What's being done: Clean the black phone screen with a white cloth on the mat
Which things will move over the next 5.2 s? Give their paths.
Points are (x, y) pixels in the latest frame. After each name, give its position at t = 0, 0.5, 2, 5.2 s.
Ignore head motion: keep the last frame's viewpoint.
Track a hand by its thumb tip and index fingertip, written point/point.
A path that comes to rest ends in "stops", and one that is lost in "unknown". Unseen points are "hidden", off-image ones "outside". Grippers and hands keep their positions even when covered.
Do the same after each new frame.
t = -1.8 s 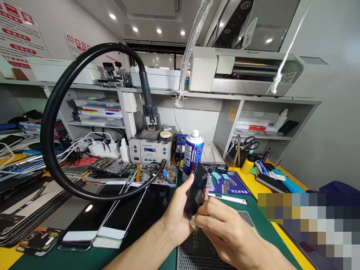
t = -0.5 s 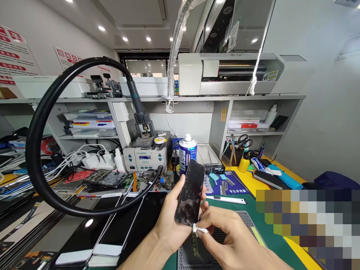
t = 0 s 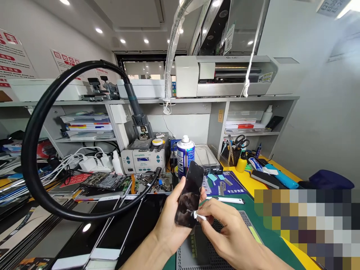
black phone screen: (190, 195) (194, 195) (198, 204) (196, 202)
small white cloth: (197, 215) (206, 200) (223, 180) (190, 233)
left hand: (186, 178)/(202, 187) (191, 181)/(203, 186) (197, 184)/(213, 196) (195, 186)/(207, 200)
right hand: (204, 217)/(199, 222) (211, 202)/(205, 204) (224, 181)/(219, 183) (199, 237)/(187, 240)

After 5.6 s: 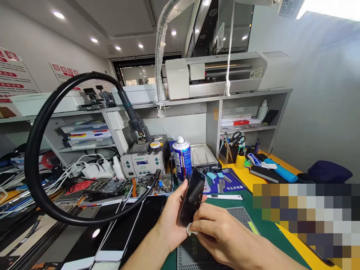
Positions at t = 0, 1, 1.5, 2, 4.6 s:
black phone screen: (192, 200) (189, 197) (187, 194) (192, 201) (191, 200)
small white cloth: (190, 229) (206, 231) (224, 197) (236, 177) (236, 179)
right hand: (198, 232)/(188, 239) (213, 232)/(206, 241) (222, 195)/(223, 196) (233, 169)/(235, 166) outside

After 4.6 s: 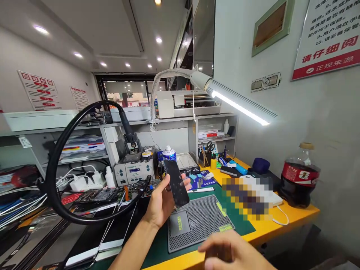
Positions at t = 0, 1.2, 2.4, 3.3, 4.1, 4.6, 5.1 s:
black phone screen: (177, 184) (183, 198) (182, 201) (186, 202) (188, 203) (184, 207) (184, 208)
clear protective film: hidden hidden (185, 199) (187, 200) (189, 199) (195, 184) (204, 163)
left hand: (171, 175)/(181, 175) (174, 196)/(176, 197) (175, 201)/(176, 198) (175, 204)/(174, 202) (168, 196)/(178, 199) (165, 193)/(175, 198) (169, 197)/(174, 199)
right hand: (201, 248)/(198, 241) (192, 188)/(192, 188) (199, 203)/(188, 189) (202, 204)/(191, 189) (204, 203)/(191, 187) (208, 188)/(201, 172) (210, 170)/(209, 157)

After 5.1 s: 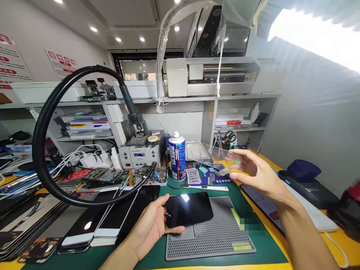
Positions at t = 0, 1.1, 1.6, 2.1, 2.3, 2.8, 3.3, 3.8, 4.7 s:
clear protective film: (221, 160) (220, 165) (217, 161) (211, 159) (212, 158) (213, 156) (208, 156) (206, 159) (201, 171)
right hand: (230, 172)/(230, 152) (221, 160)/(219, 163) (218, 161)/(218, 163) (215, 160)/(216, 161) unknown

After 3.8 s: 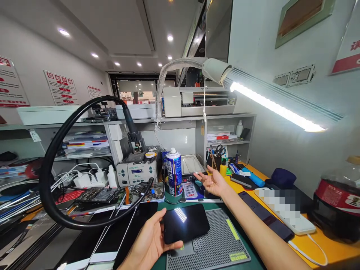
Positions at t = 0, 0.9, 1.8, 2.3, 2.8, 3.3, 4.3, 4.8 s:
black phone screen: (186, 224) (186, 222) (186, 223) (186, 219) (183, 226) (184, 228) (169, 217) (168, 236)
clear protective film: (201, 172) (196, 184) hidden hidden hidden hidden hidden hidden
left hand: (169, 208)/(176, 212) (168, 208)/(177, 212) (167, 207)/(178, 212) (164, 207)/(176, 211) (160, 208)/(171, 220) (162, 212)/(173, 221) (174, 227)/(169, 202) (165, 249)/(169, 207)
right hand: (202, 166)/(197, 169) (197, 169)/(193, 171) (193, 181)/(192, 182) (192, 193)/(193, 212) (195, 209)/(195, 233) (200, 210)/(192, 235) (186, 242)/(175, 193) (185, 227)/(177, 221)

